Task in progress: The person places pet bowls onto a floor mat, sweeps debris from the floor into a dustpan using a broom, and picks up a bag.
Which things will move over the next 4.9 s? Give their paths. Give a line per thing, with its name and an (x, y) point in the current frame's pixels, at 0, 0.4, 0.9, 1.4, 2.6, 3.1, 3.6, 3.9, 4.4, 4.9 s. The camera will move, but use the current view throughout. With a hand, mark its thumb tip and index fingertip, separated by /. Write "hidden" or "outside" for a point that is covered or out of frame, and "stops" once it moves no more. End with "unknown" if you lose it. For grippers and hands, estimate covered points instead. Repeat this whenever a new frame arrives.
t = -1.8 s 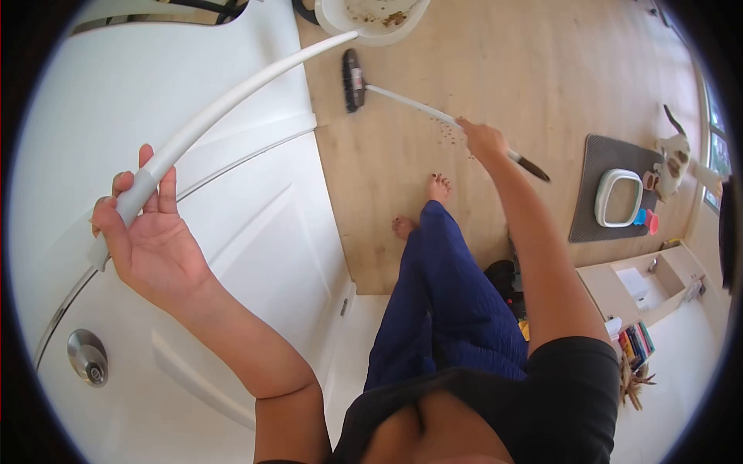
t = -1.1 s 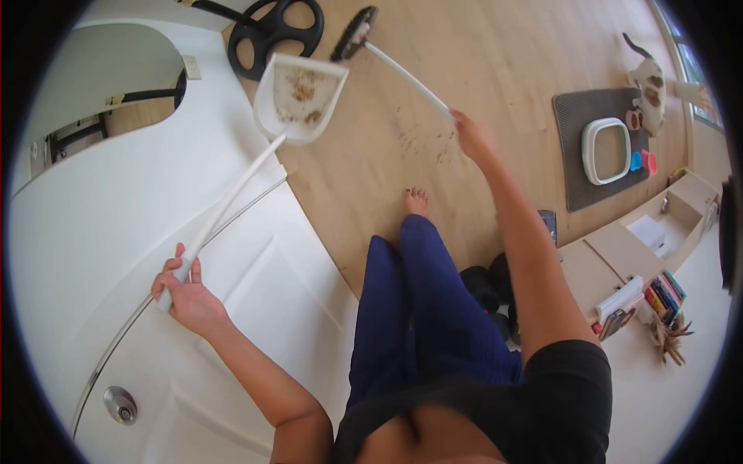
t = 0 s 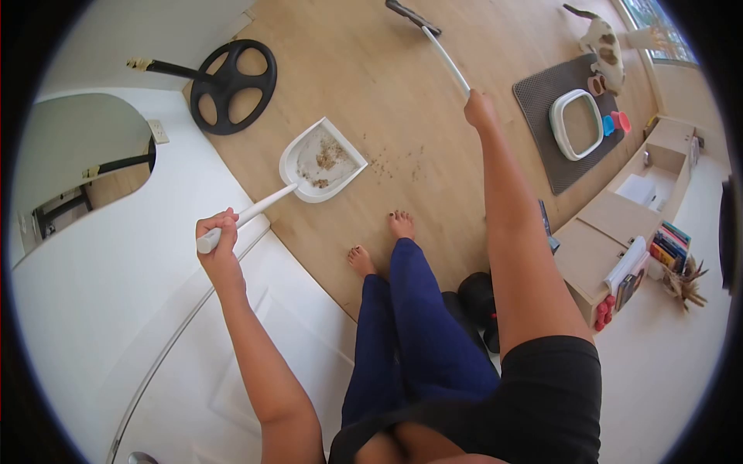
broom with white handle and dark head: (447, 58) (450, 135) (507, 66) (483, 166) (505, 186) (500, 155) (430, 201) (422, 115) (422, 220) (432, 219)
white long-handled dustpan: (318, 166) (333, 161) (352, 144) (351, 163) (353, 192) (339, 200) (328, 200) (327, 204) (311, 214) (303, 228)
left hand: (228, 218)/(226, 224) (231, 213)/(229, 220) (237, 210)/(234, 218) (237, 223)/(233, 230) (249, 235)/(245, 241) (248, 234)/(246, 238) (243, 233)/(241, 238) (247, 232)/(244, 238) (245, 234)/(240, 240) (246, 241)/(241, 245)
right hand: (472, 102)/(471, 94) (484, 205)/(483, 182) (511, 101)/(511, 99) (501, 233)/(505, 217) (493, 231)/(498, 223) (490, 198)/(493, 192) (448, 267)/(451, 247) (434, 169)/(436, 156) (453, 292)/(453, 271) (426, 270)/(431, 259)

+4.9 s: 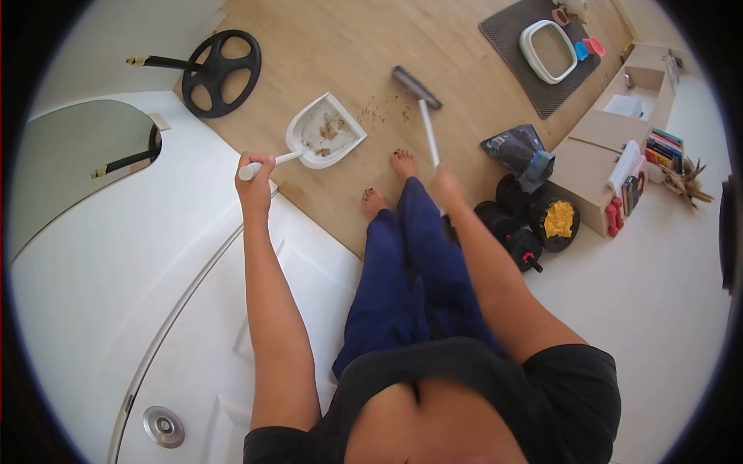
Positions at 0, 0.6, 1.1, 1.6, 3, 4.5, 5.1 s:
broom with white handle and dark head: (430, 132) (458, 151) (361, 177) (377, 170) (385, 189) (419, 5) outside
white long-handled dustpan: (320, 136) (320, 139) (315, 144) (316, 143) (304, 145) (299, 142) (299, 142)
left hand: (271, 156)/(266, 162) (260, 170)/(256, 175) (272, 169)/(266, 174) (275, 166)/(270, 174) (243, 182)/(241, 186) (293, 71)/(295, 73) (191, 27)/(192, 31)
right hand: (435, 178)/(438, 170) (471, 197)/(473, 187) (387, 224)/(389, 213) (398, 213)/(401, 202) (403, 224)/(402, 227) (426, 33)/(431, 32) outside

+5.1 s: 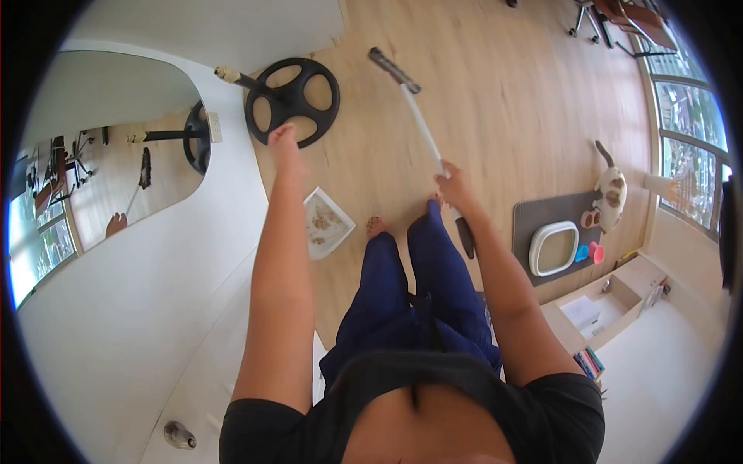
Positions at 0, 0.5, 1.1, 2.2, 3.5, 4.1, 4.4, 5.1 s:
broom with white handle and dark head: (424, 128) outside outside outside outside (432, 30) (401, 13) (327, 98)
black pole stand with round wheel-like base: (289, 100) (289, 100) (289, 103) (291, 97) (349, 93) (348, 98) (350, 126) (356, 219)
left hand: (293, 125)/(292, 126) (242, 72)/(218, 89) (229, 67)/(218, 79) (248, 55)/(239, 61) (336, 42)/(327, 38) (336, 66)/(324, 62) (339, 120)/(325, 114) (357, 268)/(342, 264)
right hand: (437, 177)/(442, 163) (413, 23)/(415, 20) (415, 6)/(414, 3) outside outside (473, 58)/(465, 45) (429, 42)/(423, 32) (352, 122)/(355, 113)

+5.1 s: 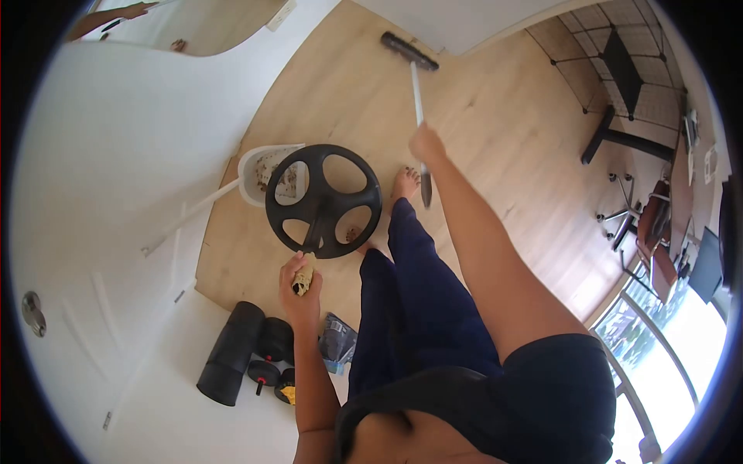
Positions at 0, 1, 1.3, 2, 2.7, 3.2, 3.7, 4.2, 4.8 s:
broom with white handle and dark head: (418, 97) (354, 141) (342, 36) (315, 123) (387, 138) (410, 164) (417, 149) (419, 144) (458, 128)
black pole stand with round wheel-like base: (323, 203) (313, 206) (313, 204) (317, 206) (311, 214) (315, 149) (351, 57) (358, 64) (347, 59)
left hand: (315, 277)/(305, 263) (282, 284)/(268, 276) (282, 278)/(268, 272) (278, 285)/(264, 278) (266, 302)/(251, 296) (250, 185)/(233, 172) outside outside (365, 11)/(340, 8)
right hand: (416, 139)/(423, 133) (387, 184)/(389, 165) (348, 57)/(348, 61) (357, 145)/(352, 132) (440, 176)/(433, 154) (446, 212)/(444, 189) (452, 210)/(453, 187) (454, 204)/(455, 182) (495, 194)/(495, 172)

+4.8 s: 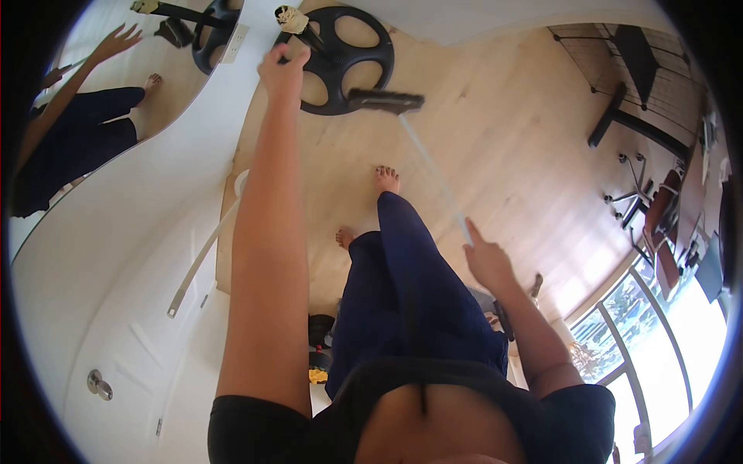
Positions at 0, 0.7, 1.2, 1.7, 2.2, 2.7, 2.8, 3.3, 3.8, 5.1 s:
broom with white handle and dark head: (432, 171) (391, 225) (337, 260) (329, 273) (370, 266) (281, 310) (285, 306) (274, 299) (235, 197) (251, 274)
white long-handled dustpan: (241, 188) (241, 188) (241, 188) (250, 238) (252, 251) (241, 256) (241, 257) (237, 253) (228, 248) (226, 246)
left hand: (310, 51)/(284, 48) (270, 204)/(268, 200) (218, 276)/(196, 279) (186, 287)/(187, 284) (199, 310)/(199, 306) (196, 315)/(196, 308) (193, 317)/(192, 311) (192, 308)/(191, 306) (187, 306)/(189, 305) (193, 297)/(193, 294)
right hand: (465, 246)/(470, 217) (399, 275)/(409, 256) (343, 298)/(352, 281) (340, 307)/(346, 295) (361, 284)/(363, 284) (293, 333)/(298, 321) (297, 330)/(302, 319) (284, 326)/(291, 315) (243, 224)/(244, 222) (276, 313)/(280, 300)

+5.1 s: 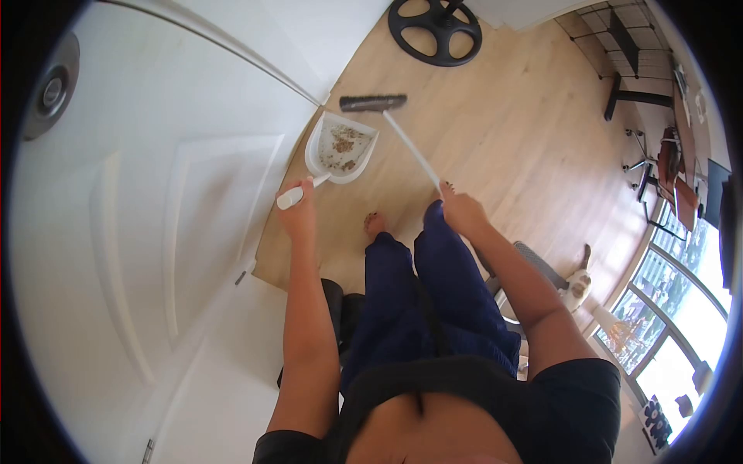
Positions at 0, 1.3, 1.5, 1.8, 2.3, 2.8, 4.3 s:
broom with white handle and dark head: (412, 147) (425, 56) (429, 95) (417, 81) (431, 140) (399, 194) (413, 285)
white long-handled dustpan: (339, 153) (366, 128) (358, 129) (356, 135) (356, 140) (358, 155) (391, 198)
left hand: (307, 179)/(302, 183) (316, 185)/(313, 186) (313, 185)/(310, 187) (314, 183)/(310, 185) (309, 184)/(306, 184) (316, 175)/(314, 172) (340, 184)/(336, 179)
right hand: (444, 199)/(445, 186) (429, 91)/(429, 81) (451, 128)/(450, 123) (426, 122)/(425, 119) (451, 192)/(451, 174) (402, 243)/(409, 226) (387, 313)/(392, 307)

